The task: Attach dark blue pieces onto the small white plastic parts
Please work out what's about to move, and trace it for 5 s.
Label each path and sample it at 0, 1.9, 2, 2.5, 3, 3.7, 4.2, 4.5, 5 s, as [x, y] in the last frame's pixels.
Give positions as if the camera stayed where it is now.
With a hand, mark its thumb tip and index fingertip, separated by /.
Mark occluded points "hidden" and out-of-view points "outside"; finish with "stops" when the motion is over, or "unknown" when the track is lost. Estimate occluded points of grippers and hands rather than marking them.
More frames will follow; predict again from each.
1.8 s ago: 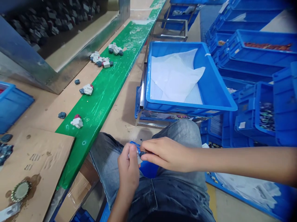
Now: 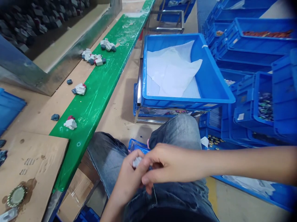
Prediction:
white plastic part: [137, 162] hidden hidden hidden [144, 156] [116, 158] [119, 159] [119, 164] [117, 155]
dark blue plastic piece: hidden hidden hidden hidden hidden [154, 137] [144, 152] stops
left hand: [148, 156]/[146, 168] [148, 153]/[147, 168] [152, 155]/[150, 173] [157, 173]/[147, 173] [136, 148]/[144, 153] [101, 141]/[118, 153] [140, 155]/[120, 153] [137, 153]/[121, 158] [133, 144]/[120, 148]
right hand: [143, 181]/[150, 188] [154, 178]/[145, 176] [155, 176]/[151, 174] unknown

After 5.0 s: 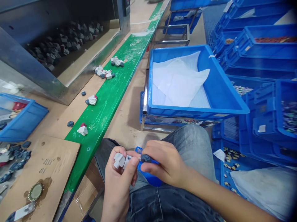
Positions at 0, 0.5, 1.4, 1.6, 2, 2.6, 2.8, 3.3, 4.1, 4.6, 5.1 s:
white plastic part: [122, 161] [120, 163] [122, 175] [122, 175] [127, 180] [120, 178] [119, 178] [117, 168] [111, 170] [109, 171] [99, 173]
dark blue plastic piece: [146, 158] [146, 156] [151, 158] [152, 161] [147, 164] [140, 161] [141, 162] [141, 168] [32, 185] [22, 193] [24, 187]
left hand: [136, 152]/[124, 155] [133, 156]/[123, 158] [112, 162]/[125, 174] [108, 163]/[126, 174] [143, 167]/[140, 164] [133, 162]/[134, 160] [132, 162]/[133, 161] [134, 165]/[129, 154] [118, 175]/[122, 183] [110, 177]/[112, 166] [99, 179]/[102, 171]
right hand: [143, 169]/[144, 162] [145, 164]/[143, 162] [155, 159]/[147, 162] [155, 163]/[148, 166] [149, 172]/[145, 169] [138, 165]/[136, 157] [138, 167]/[136, 159] [139, 176]/[139, 168] [37, 184]/[26, 185] [29, 187]/[30, 190] [31, 184]/[33, 188]

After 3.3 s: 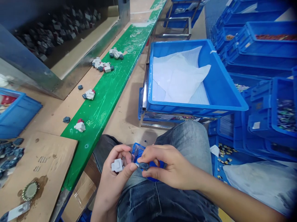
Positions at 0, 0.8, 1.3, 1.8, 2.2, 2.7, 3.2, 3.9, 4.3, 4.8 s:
white plastic part: [117, 165] [110, 167] [108, 168] [98, 170] [90, 183] [96, 166] [135, 151] [153, 154] [161, 168] [155, 155]
dark blue plastic piece: [143, 166] [24, 186] [15, 192] [17, 187] [39, 171] [72, 149] [156, 138] [168, 142] [168, 155] [169, 147]
left hand: [135, 162]/[130, 151] [118, 172]/[122, 179] [109, 174]/[112, 163] [98, 176]/[101, 167] [99, 171]/[100, 169] [99, 167]/[96, 158] [144, 154]/[130, 143] [154, 155]/[150, 142] [160, 167]/[158, 156] [165, 160]/[153, 148]
right hand: [141, 174]/[141, 165] [30, 185]/[17, 186] [22, 186]/[24, 190] [25, 183]/[27, 187] [14, 187]/[12, 201] [72, 151]/[69, 147] [156, 142]/[153, 134] [177, 149]/[169, 146] [183, 163]/[173, 164] [174, 177]/[162, 139]

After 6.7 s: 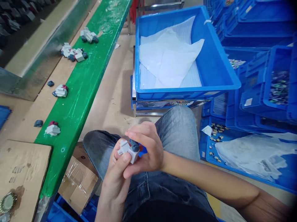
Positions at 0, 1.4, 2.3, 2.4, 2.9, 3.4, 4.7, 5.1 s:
white plastic part: [128, 150] [128, 171] [131, 153] [132, 147] [132, 144] [144, 142] [138, 157] [142, 165]
dark blue plastic piece: [135, 146] [126, 161] [128, 144] [127, 142] [124, 146] [139, 148] [139, 166] [136, 172]
left hand: [128, 150]/[130, 144] [105, 149]/[123, 134] [110, 147]/[121, 140] [117, 144]/[121, 139] [126, 146]/[122, 141] [130, 145]/[132, 143] [124, 157]/[139, 151] [92, 169]/[131, 155]
right hand: [119, 172]/[128, 134] [110, 205]/[125, 158] [114, 164]/[128, 144] [118, 159]/[128, 138] [127, 156]/[128, 137] [139, 137]/[137, 139] [137, 133]/[131, 154] [155, 163]/[132, 163]

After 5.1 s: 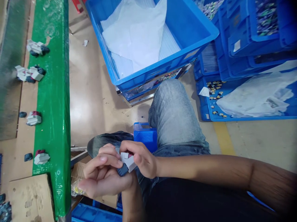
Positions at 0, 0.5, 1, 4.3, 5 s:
white plastic part: [129, 161] [129, 161] hidden hidden [139, 211]
dark blue plastic piece: [123, 170] [123, 167] hidden hidden [132, 213]
left hand: [78, 185]/[109, 159] [87, 171]/[109, 153] [94, 147]/[114, 151] [128, 205]/[158, 198] [116, 189]/[142, 183]
right hand: [135, 156]/[124, 160] [126, 154]/[133, 160] [122, 156]/[132, 154] unknown

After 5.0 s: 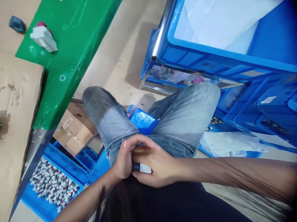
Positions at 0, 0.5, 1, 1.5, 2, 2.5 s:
dark blue plastic piece: [135, 166] hidden hidden hidden hidden [143, 155]
left hand: [127, 139]/[155, 149] [139, 148]/[161, 155] [144, 158]/[159, 162] [138, 154]/[154, 164] [149, 164]/[161, 165] [128, 131]/[150, 136]

